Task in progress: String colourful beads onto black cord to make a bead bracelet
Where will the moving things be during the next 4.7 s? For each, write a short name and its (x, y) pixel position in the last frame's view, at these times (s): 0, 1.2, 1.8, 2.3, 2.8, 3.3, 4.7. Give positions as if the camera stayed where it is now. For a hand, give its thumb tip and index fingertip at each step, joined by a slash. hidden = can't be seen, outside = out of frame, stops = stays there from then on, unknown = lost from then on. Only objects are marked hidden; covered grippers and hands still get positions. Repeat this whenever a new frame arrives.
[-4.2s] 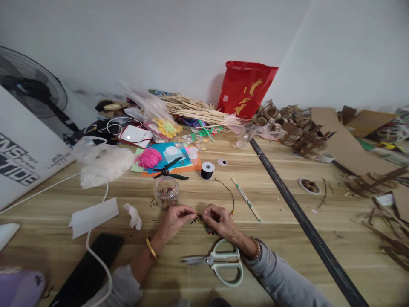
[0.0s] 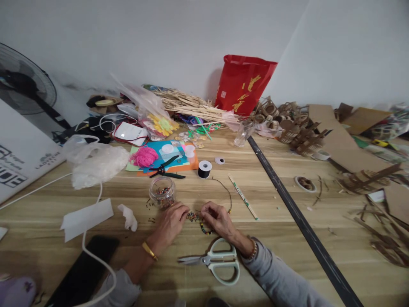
left hand: (187, 212)/(190, 215) (191, 215)/(192, 215) (194, 219)/(195, 218) stops
right hand: (200, 213)/(202, 216) (200, 213)/(202, 216) (199, 217)/(202, 220) (197, 219)/(200, 223) (197, 220)/(200, 223) (197, 220)/(200, 223) (197, 225)/(201, 229)

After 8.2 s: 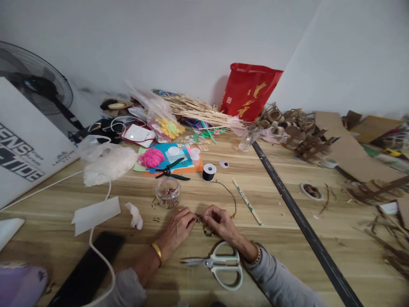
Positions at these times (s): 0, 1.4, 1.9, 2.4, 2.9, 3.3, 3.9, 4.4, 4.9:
left hand: (194, 220)/(196, 222) (198, 220)/(198, 218) (199, 221)/(198, 220) (198, 222)/(199, 220) (199, 222)/(198, 220) (199, 222)/(199, 221) (200, 225)/(200, 222) (200, 223)/(200, 225) (199, 219)/(197, 221)
right hand: (203, 217)/(206, 221) (202, 219)/(205, 224) (201, 220)/(204, 224) (201, 221)/(204, 224) (201, 220)/(204, 224) (201, 221)/(203, 224) (201, 224)/(202, 225) stops

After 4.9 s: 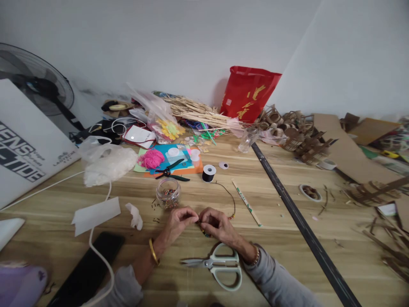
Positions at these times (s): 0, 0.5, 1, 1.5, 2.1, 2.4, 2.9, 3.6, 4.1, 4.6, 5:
right hand: (201, 226)/(204, 226) (203, 217)/(205, 219) (203, 216)/(204, 219) (203, 216)/(204, 217) (204, 215)/(205, 217) (204, 215)/(206, 217) (203, 218)/(205, 221) stops

